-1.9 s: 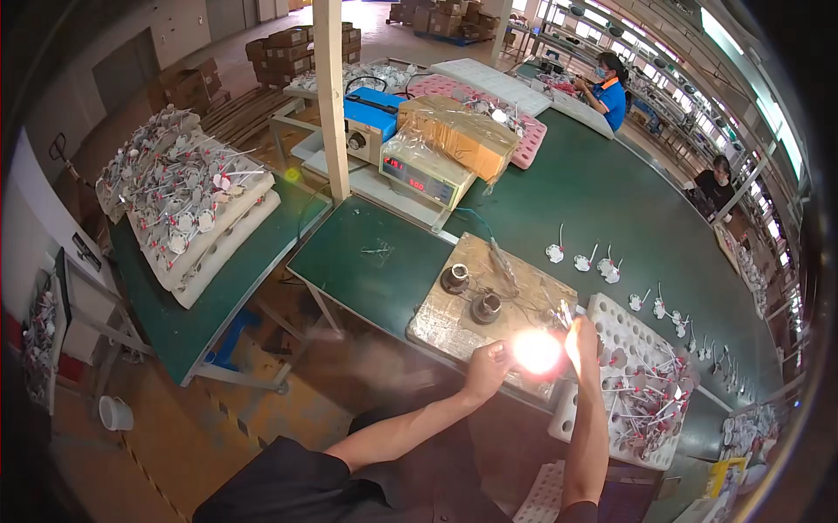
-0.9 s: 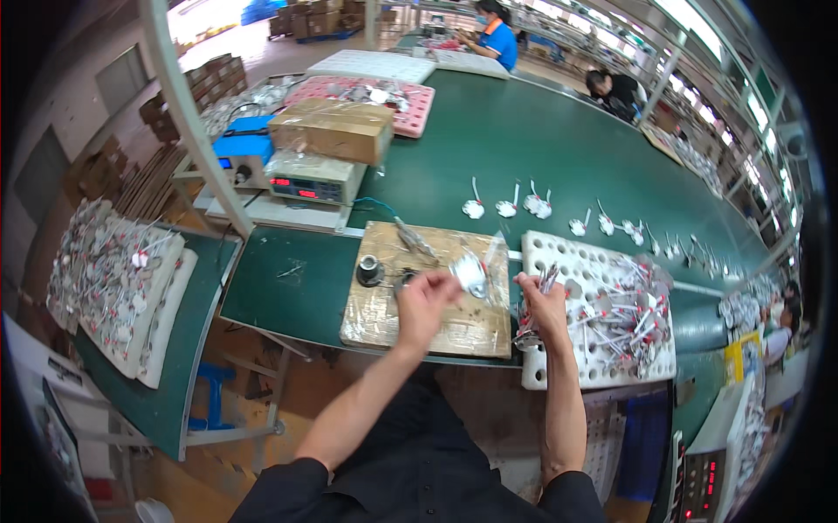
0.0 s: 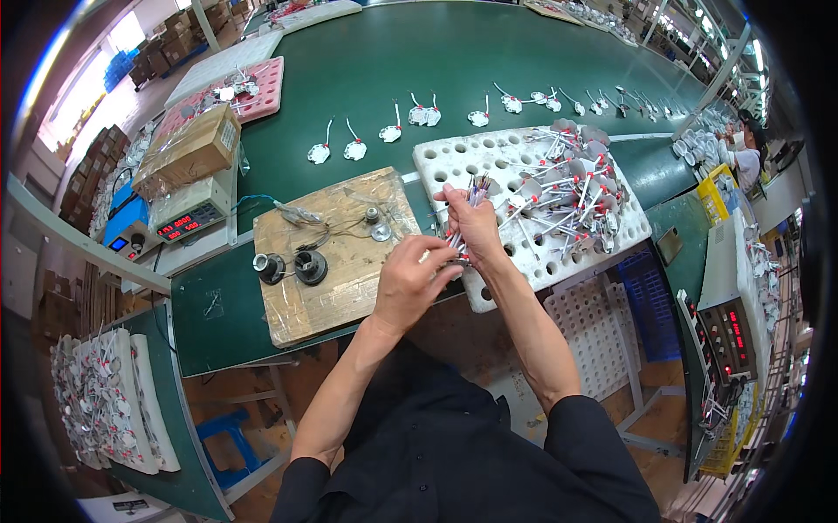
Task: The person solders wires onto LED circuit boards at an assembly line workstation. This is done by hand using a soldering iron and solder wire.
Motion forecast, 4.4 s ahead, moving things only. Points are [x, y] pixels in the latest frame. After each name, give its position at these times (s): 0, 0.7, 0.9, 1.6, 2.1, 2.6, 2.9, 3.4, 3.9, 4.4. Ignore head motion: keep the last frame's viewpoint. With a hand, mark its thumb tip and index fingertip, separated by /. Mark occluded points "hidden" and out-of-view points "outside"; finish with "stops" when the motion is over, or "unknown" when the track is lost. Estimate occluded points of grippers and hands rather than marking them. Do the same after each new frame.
round white LED board with wire: hidden [410, 246] [402, 267] [418, 292] [429, 301] [410, 281] [406, 272] [407, 266] [395, 259] [405, 252]
bunch of wired LED boards: [466, 220] [455, 238] [452, 233] [432, 242] [431, 253] [436, 232] [440, 231] [437, 229] [422, 225] [424, 213]
left hand: [453, 266]/[451, 249] [402, 249]/[402, 242] [394, 269]/[393, 261] [396, 285]/[393, 276] [369, 232]/[371, 236] [396, 286]/[395, 271] [395, 297]/[383, 277] [388, 286]/[389, 276] [381, 281]/[376, 268] [386, 276]/[381, 269]
right hand: [448, 187]/[438, 202] [442, 182]/[420, 203] [413, 200]/[412, 209] [389, 226]/[397, 230] [391, 246]/[401, 250] [397, 212]/[403, 221] [400, 210]/[409, 213] [403, 223]/[412, 218] stops

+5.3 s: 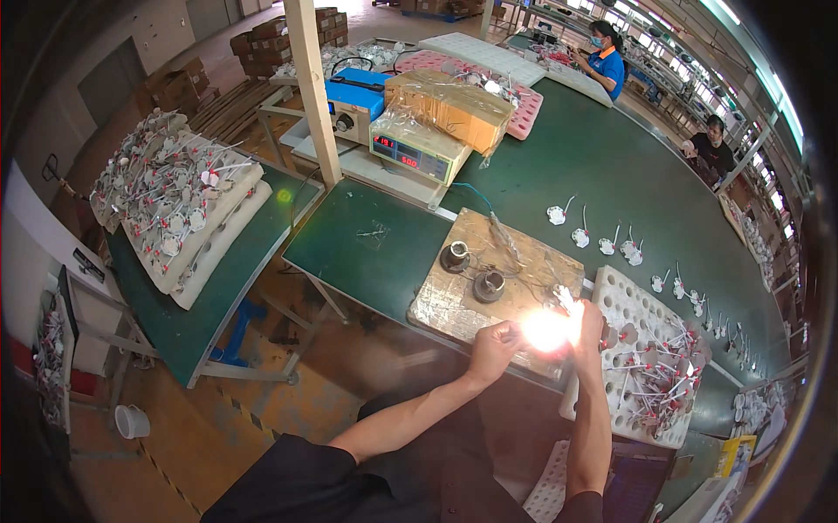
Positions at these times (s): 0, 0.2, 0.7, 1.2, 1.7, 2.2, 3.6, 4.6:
round white LED board with wire: [545, 331] [546, 332] [546, 331] [545, 332] [542, 234] [546, 212] stops
bunch of wired LED boards: [575, 316] [576, 316] [577, 317] [587, 334] [596, 351] [595, 343] [584, 349] [572, 339]
left hand: [529, 337]/[528, 336] [529, 338]/[527, 338] [530, 335]/[530, 335] [527, 337]/[527, 337] [534, 248]/[530, 242] [577, 373]/[581, 362] [534, 353]/[537, 345] [568, 289]/[564, 288]

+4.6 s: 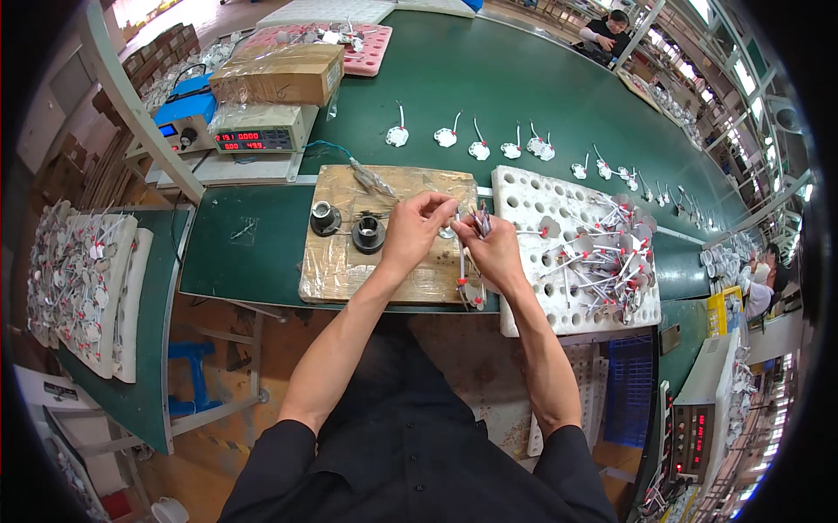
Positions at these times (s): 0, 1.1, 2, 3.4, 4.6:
round white LED board with wire: [465, 293] [459, 274] [446, 251] [457, 255] [401, 185]
bunch of wired LED boards: [481, 255] [491, 254] [490, 245] [489, 238] [502, 256]
left hand: [451, 206]/[450, 206] [446, 289]/[446, 275] [427, 276]/[428, 263] [433, 270]/[432, 267] [390, 191]/[389, 188]
right hand: [456, 225]/[461, 230] [464, 217]/[476, 222] [465, 225]/[477, 219] [476, 218]/[488, 226] [490, 214]/[488, 228]

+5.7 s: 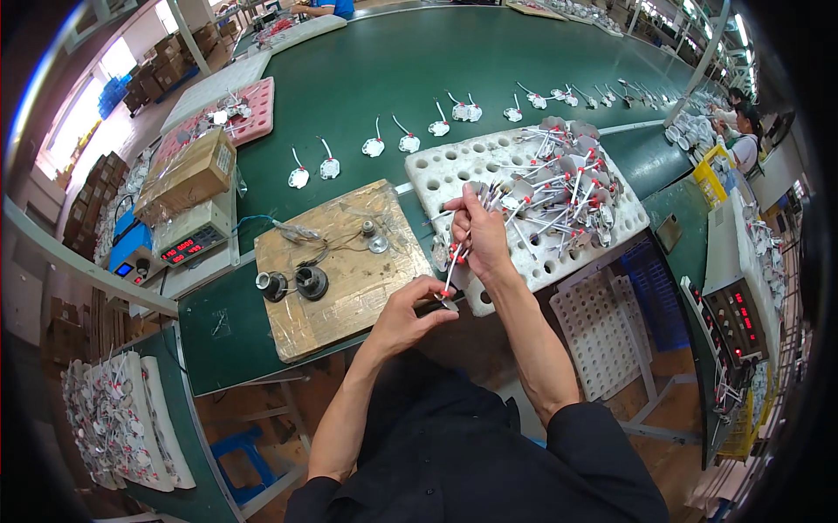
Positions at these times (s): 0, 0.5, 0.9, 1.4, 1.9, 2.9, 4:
round white LED board with wire: [445, 302] [429, 319] [421, 312] [440, 315] [443, 331] [408, 290] [412, 267]
bunch of wired LED boards: [467, 229] [452, 268] [454, 267] [446, 263] [432, 272] [431, 233] [430, 221]
left hand: [455, 317]/[451, 295] [435, 330]/[424, 311] [415, 316]/[415, 297] [401, 299]/[396, 286] [383, 261]/[387, 262] [387, 307]/[384, 300] [388, 293]/[383, 291]
right hand: [469, 187]/[449, 209] [421, 251]/[423, 269] [421, 240]/[421, 255] [408, 249]/[411, 250] [399, 272]/[413, 274] [403, 232]/[411, 230] [417, 223]/[426, 218]

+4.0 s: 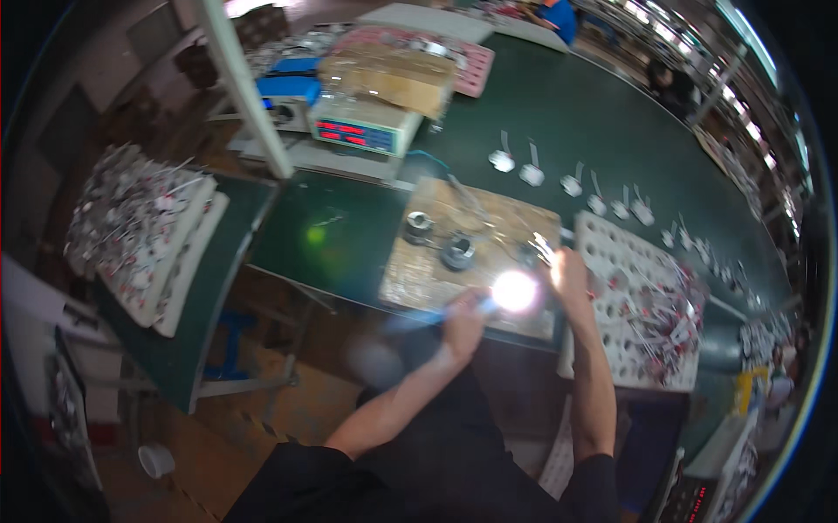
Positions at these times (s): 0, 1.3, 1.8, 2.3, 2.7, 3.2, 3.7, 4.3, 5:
round white LED board with wire: [515, 292] [506, 292] [508, 293] [528, 157] [562, 166] stops
round white LED board with wire: hidden hidden hidden hidden [566, 326] [560, 310] [516, 285] [517, 319] [521, 340]
bunch of wired LED boards: [554, 265] [551, 255] [552, 259] [588, 292] [592, 293] [585, 298] [578, 299] [569, 298] [557, 302]
left hand: [497, 304]/[491, 298] [493, 298]/[492, 304] [496, 301]/[494, 304] [491, 164]/[485, 157] [562, 333]/[567, 314] [553, 315]/[564, 309] [513, 294]/[513, 285] [507, 308]/[518, 307] [498, 287]/[501, 275]
right hand: [543, 260]/[552, 261] [545, 254]/[548, 255] [538, 252]/[541, 257] [592, 254]/[574, 261] [607, 263]/[585, 261] [605, 262]/[577, 267] [576, 262]/[564, 260] [567, 267]/[551, 263] [528, 286]/[526, 286]

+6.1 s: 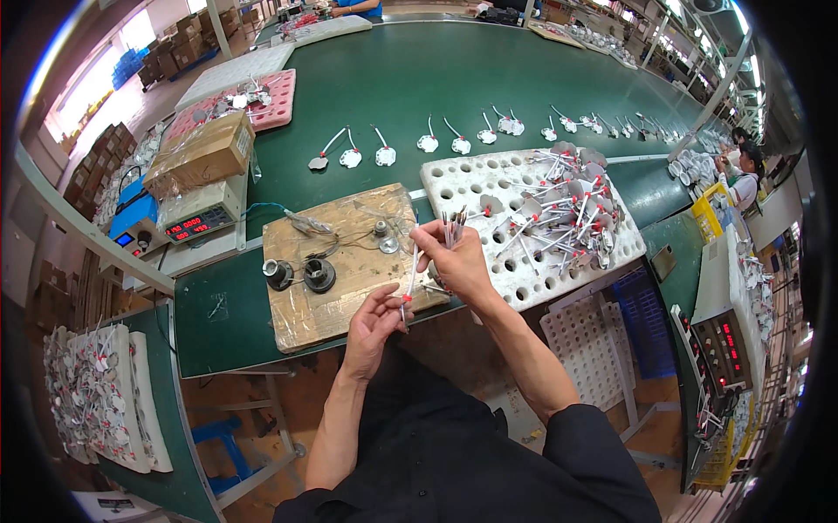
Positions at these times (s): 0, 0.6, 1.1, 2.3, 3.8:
round white LED board with wire: [403, 310] [398, 308] [392, 306] [389, 301] [378, 286]
left hand: [395, 312]/[400, 290] [393, 312]/[400, 297] [384, 306]/[377, 297] [372, 311]/[377, 300] [366, 297]/[364, 288]
right hand: [417, 234]/[415, 244] [422, 230]/[419, 233] [417, 242]/[421, 240] [412, 236]/[417, 233] [397, 241]/[408, 243]

